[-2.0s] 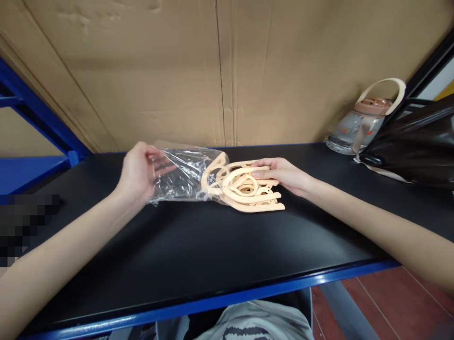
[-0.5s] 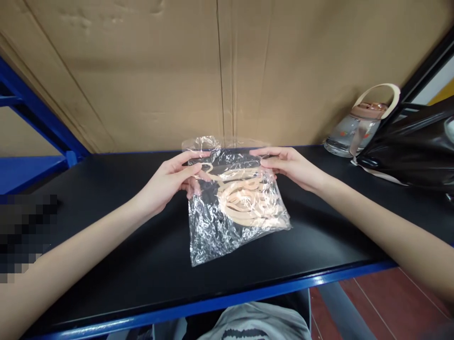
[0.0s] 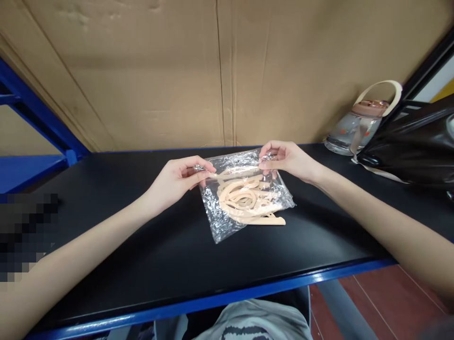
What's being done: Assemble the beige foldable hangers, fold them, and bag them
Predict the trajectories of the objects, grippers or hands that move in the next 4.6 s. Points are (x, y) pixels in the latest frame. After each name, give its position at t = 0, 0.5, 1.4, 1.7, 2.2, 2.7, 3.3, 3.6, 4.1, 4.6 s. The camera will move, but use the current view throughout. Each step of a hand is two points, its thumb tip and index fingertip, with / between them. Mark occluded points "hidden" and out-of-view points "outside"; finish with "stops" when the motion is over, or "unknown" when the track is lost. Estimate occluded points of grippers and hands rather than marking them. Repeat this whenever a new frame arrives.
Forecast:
clear plastic bag: (243, 192) (364, 167) stops
beige foldable hanger: (247, 201) (250, 202) (209, 182) (204, 181) (216, 187) (189, 177) (203, 191) (186, 190) stops
beige grooved hanger arm: hidden hidden hidden hidden hidden (245, 164) (256, 166) (248, 164) (232, 170) (237, 178)
beige hanger end piece: hidden hidden hidden hidden hidden hidden hidden hidden (226, 195) (214, 225)
left hand: (212, 174)/(214, 172) (236, 217)/(244, 210) (217, 172)/(216, 189) (215, 177)/(207, 193) (225, 184)/(213, 202) (208, 170)/(197, 189) (236, 188)/(232, 175) (236, 183)/(244, 190) (222, 175)/(222, 185) (227, 184)/(227, 202)
right hand: (260, 166)/(263, 158) (288, 143)/(286, 136) (220, 169)/(219, 172) (223, 170)/(227, 167) (236, 186)/(242, 187) (243, 164)/(248, 178) (250, 155)/(248, 159) (252, 159)/(253, 155) (247, 175)/(237, 162) (238, 178)/(238, 184)

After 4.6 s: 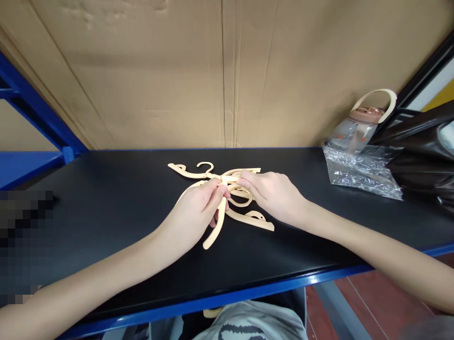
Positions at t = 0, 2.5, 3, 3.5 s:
beige foldable hanger: (190, 189) (190, 189) (192, 192) (202, 222)
beige foldable hanger: (209, 174) (209, 174) (209, 174) (199, 167)
beige foldable hanger: (212, 313) hidden (238, 181) (220, 165)
beige foldable hanger: (243, 212) (243, 212) (243, 212) (225, 179)
beige grooved hanger arm: (238, 179) (284, 170) stops
beige hanger end piece: (216, 225) (151, 198) stops

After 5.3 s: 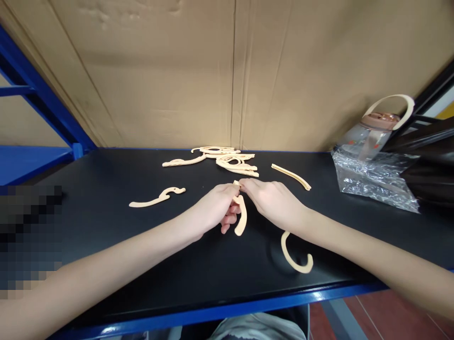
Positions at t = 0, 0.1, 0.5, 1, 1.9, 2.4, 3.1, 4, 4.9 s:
beige foldable hanger: (266, 208) (267, 207) (284, 214) (238, 183) (248, 215) (238, 211) stops
beige foldable hanger: (236, 166) (236, 166) (236, 166) (236, 166) (236, 166) (236, 166) (236, 166) (245, 165) (276, 192)
beige hanger end piece: (241, 213) (241, 215) (218, 243) (176, 187) stops
left hand: (240, 189)/(238, 199) (238, 188)/(237, 202) (220, 207)/(214, 218) (235, 191)/(239, 211) (258, 198)/(260, 221) (251, 189)/(242, 184) (231, 158)/(220, 165) (252, 179)/(247, 156) (251, 150)/(255, 166)
right hand: (248, 190)/(242, 190) (248, 192)/(242, 195) (253, 180)/(249, 190) (270, 165)/(275, 165) (260, 193)/(259, 200) (285, 162)/(281, 166) (271, 167)/(267, 169) (273, 167)/(269, 170) (268, 154)/(268, 173)

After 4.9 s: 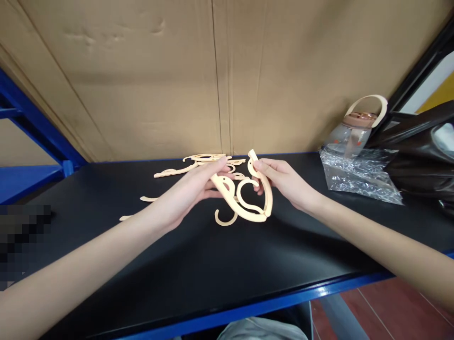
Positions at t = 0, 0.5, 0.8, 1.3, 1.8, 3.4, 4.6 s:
beige foldable hanger: (247, 200) (276, 221) (287, 219) (301, 216) (230, 211) (223, 223) (229, 209)
beige hanger end piece: hidden (244, 216) (253, 217) (215, 225) (167, 196) stops
left hand: (232, 160)/(239, 173) (239, 193)/(233, 204) (248, 192)/(251, 202) (232, 196)/(230, 213) (231, 194)/(235, 210) (238, 190)/(241, 197) (231, 214)/(222, 241)
right hand: (250, 161)/(253, 179) (248, 189)/(243, 190) (255, 193)/(254, 197) (262, 172)/(258, 183) (264, 171)/(271, 169) (263, 162)/(262, 171) (244, 203)/(248, 216)

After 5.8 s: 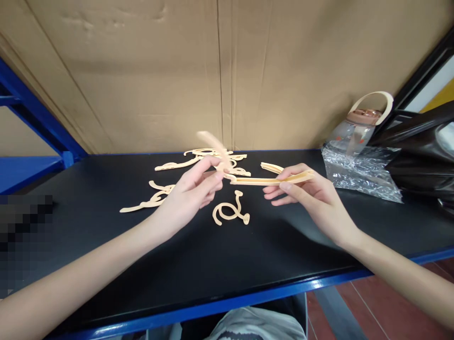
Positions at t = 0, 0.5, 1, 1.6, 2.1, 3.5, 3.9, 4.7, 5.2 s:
beige foldable hanger: (235, 165) (235, 165) (235, 165) (235, 165) (235, 165) (235, 165) (235, 165) (235, 165) (224, 165)
beige grooved hanger arm: (270, 180) (252, 192) (247, 201) (240, 195) (242, 181) (233, 188) (233, 179) (295, 171) (290, 175)
left hand: (228, 173)/(227, 175) (220, 192)/(229, 178) (229, 206)/(221, 227) (223, 197)/(216, 218) (234, 186)/(239, 202) (231, 196)/(233, 200) (237, 185)/(240, 191) (197, 183)/(187, 189) (200, 174)/(195, 173)
right hand: (282, 183)/(279, 181) (271, 197)/(262, 190) (260, 203)/(263, 211) (250, 195)/(263, 211) (249, 186)/(253, 196) (244, 191)/(250, 197) (250, 186)/(246, 189) (283, 160)/(286, 168) (237, 174)/(243, 175)

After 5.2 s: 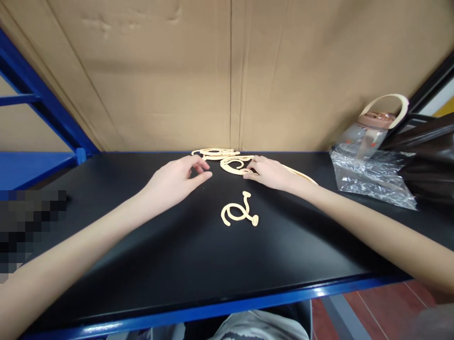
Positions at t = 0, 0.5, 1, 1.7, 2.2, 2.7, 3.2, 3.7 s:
beige foldable hanger: (236, 165) (243, 164) (262, 168) (288, 237) (296, 216) (300, 230) (291, 222) (244, 205)
beige hanger end piece: hidden hidden hidden hidden (236, 226) (258, 227) (185, 175) (173, 202)
left hand: (210, 174)/(205, 172) (227, 151)/(224, 158) (243, 171)/(245, 175) (279, 211)/(268, 207) (252, 189)/(253, 211) (255, 197)/(256, 218) (197, 172)/(193, 176) (255, 203)/(245, 221)
right hand: (245, 174)/(250, 175) (259, 180)/(260, 176) (286, 176)/(282, 182) (256, 286)/(264, 252) (268, 192)/(264, 191) (260, 195)/(261, 207) (279, 163)/(275, 170) (293, 166)/(297, 157)

